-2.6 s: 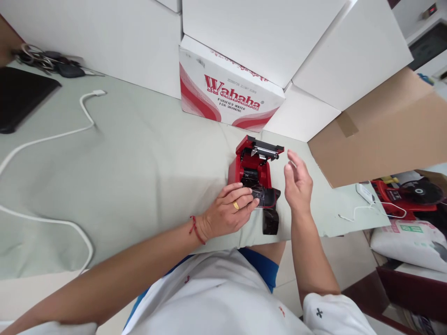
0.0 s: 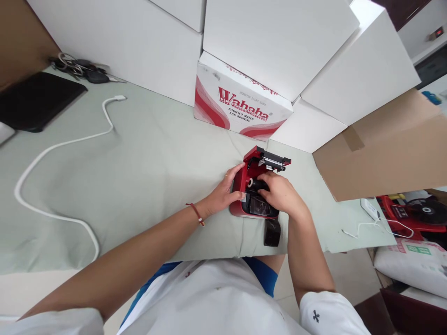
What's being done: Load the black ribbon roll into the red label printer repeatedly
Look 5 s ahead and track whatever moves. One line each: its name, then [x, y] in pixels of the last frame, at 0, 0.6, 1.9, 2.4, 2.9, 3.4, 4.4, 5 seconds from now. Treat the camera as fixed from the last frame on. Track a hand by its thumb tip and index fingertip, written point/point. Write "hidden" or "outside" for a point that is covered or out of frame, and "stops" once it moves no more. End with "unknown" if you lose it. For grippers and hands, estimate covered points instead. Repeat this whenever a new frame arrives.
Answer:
black ribbon roll: [257, 184] [291, 216] stops
black ribbon roll: [272, 228] [272, 228] [258, 183] [258, 184] [259, 185] [258, 184] stops
left hand: [242, 194]/[245, 164] [243, 193]/[244, 163] [244, 194]/[245, 163] [244, 193]/[242, 161] [257, 148]/[261, 147] [243, 189]/[251, 186] [245, 197]/[242, 159] [247, 195]/[244, 158]
right hand: [262, 189]/[256, 182] [291, 207]/[287, 201] [260, 184]/[255, 172] [256, 227]/[252, 209] [256, 226]/[254, 208] [257, 225]/[254, 210] [265, 225]/[260, 212] [257, 185]/[254, 181]

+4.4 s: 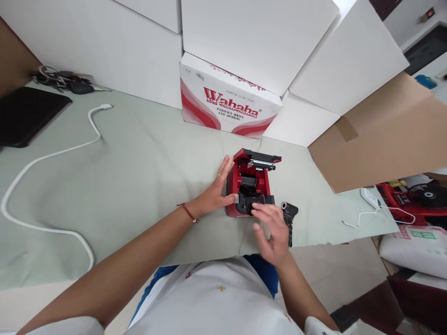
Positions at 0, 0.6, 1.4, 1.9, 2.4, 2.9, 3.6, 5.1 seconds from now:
black ribbon roll: [290, 211] [290, 211] [290, 211] [289, 209] [279, 205] [248, 182] stops
black ribbon roll: [248, 181] [249, 183] [264, 227] stops
left hand: [239, 196]/[233, 157] [241, 194]/[236, 157] [239, 192]/[236, 157] [239, 192]/[236, 156] [239, 192]/[236, 157] [237, 197]/[239, 170] [247, 214]/[256, 213] [236, 197]/[230, 162]
right hand: [259, 222]/[253, 209] [251, 183]/[249, 179] [279, 199]/[277, 191] [289, 211]/[284, 202] [283, 210]/[271, 201] [252, 181]/[246, 173] [271, 158]/[269, 143] [264, 216]/[253, 208]

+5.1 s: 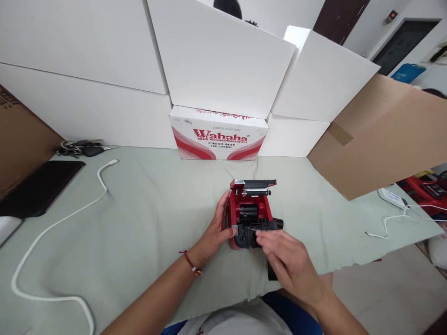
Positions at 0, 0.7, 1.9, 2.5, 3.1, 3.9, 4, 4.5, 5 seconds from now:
black ribbon roll: [249, 212] [267, 216] [287, 216] stops
black ribbon roll: [278, 224] [278, 224] [290, 223] [252, 203] [248, 207] stops
left hand: [238, 228]/[228, 191] [237, 228]/[233, 193] [238, 226]/[231, 192] [239, 226]/[230, 192] [221, 181]/[223, 168] [238, 226]/[248, 214] [239, 227]/[242, 202] [241, 229]/[231, 188] [242, 227]/[234, 189]
right hand: [268, 246]/[254, 240] [269, 219]/[265, 213] [292, 230]/[280, 223] [251, 207]/[244, 196] [269, 255]/[253, 241] [272, 255]/[257, 244] [274, 254]/[261, 244] [296, 235]/[283, 233] [252, 208]/[250, 203]

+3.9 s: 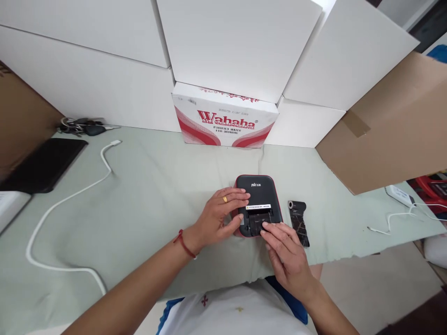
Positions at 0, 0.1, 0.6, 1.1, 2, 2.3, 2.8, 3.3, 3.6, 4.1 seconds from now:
black ribbon roll: [297, 210] [297, 210] [297, 210] [297, 210] [297, 209] [299, 210] [280, 211] [255, 193] [249, 198] hidden
black ribbon roll: [252, 197] [252, 197] [251, 197] [253, 196] [277, 244] stops
left hand: [241, 214]/[252, 203] [243, 215]/[247, 191] [245, 218]/[235, 177] [246, 216]/[239, 178] [244, 213]/[239, 178] [244, 213]/[240, 178] [244, 212]/[240, 177] [251, 230]/[259, 215] [256, 234]/[258, 227] [252, 232]/[259, 233]
right hand: [274, 245]/[260, 233] [276, 244]/[264, 234] [300, 228]/[288, 225] [256, 198]/[254, 193] [292, 208]/[288, 199] [303, 216]/[295, 206] [280, 218]/[269, 207] [257, 197]/[250, 190] [266, 177]/[262, 168] [280, 205]/[263, 195]

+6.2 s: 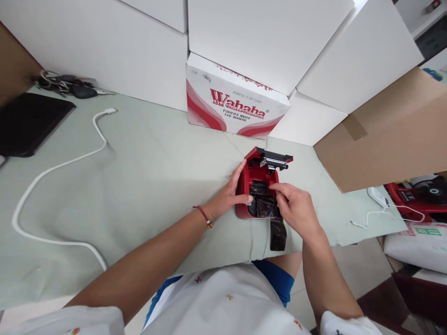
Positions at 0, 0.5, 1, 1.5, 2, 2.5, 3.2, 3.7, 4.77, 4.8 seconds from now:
black ribbon roll: [258, 188] [264, 186] [300, 212] stops
black ribbon roll: [278, 232] [278, 232] [278, 232] [295, 232] [265, 184] [261, 183] [259, 182] hidden [258, 185] [257, 184]
right hand: [278, 193]/[266, 190] [269, 192]/[265, 184] [304, 212]/[300, 206] [296, 233]/[285, 228] [269, 188]/[260, 177] [260, 185]/[254, 173] [266, 220]/[262, 211] [269, 223]/[263, 211] [273, 186]/[264, 184] [270, 185]/[262, 184]

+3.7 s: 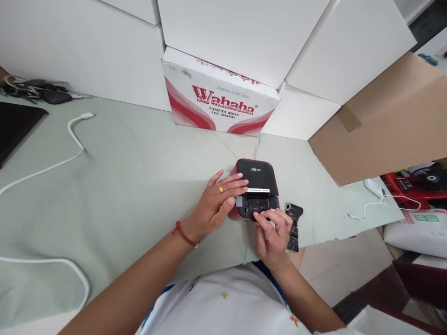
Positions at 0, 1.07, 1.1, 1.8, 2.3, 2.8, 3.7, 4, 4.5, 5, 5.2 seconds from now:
black ribbon roll: [294, 211] [294, 211] [294, 211] [294, 211] [294, 211] [292, 209] [246, 183] [247, 182] [250, 184] [258, 186] [259, 186]
black ribbon roll: hidden [250, 183] [249, 183] [301, 193] [278, 196] stops
left hand: [234, 195]/[250, 192] [239, 198]/[236, 161] [239, 198]/[236, 162] [238, 198]/[239, 163] [239, 197]/[238, 163] [240, 197]/[238, 162] [241, 197]/[237, 161] [241, 197]/[237, 161] [239, 196]/[235, 161] [246, 150]/[252, 141] [245, 167]/[245, 144]
right hand: [262, 223]/[253, 212] [264, 184]/[255, 183] [261, 183]/[253, 182] [297, 197]/[293, 192] [300, 202]/[294, 194] [296, 215]/[288, 207] [259, 184]/[251, 179] [253, 182]/[245, 171] [259, 225]/[252, 208] stops

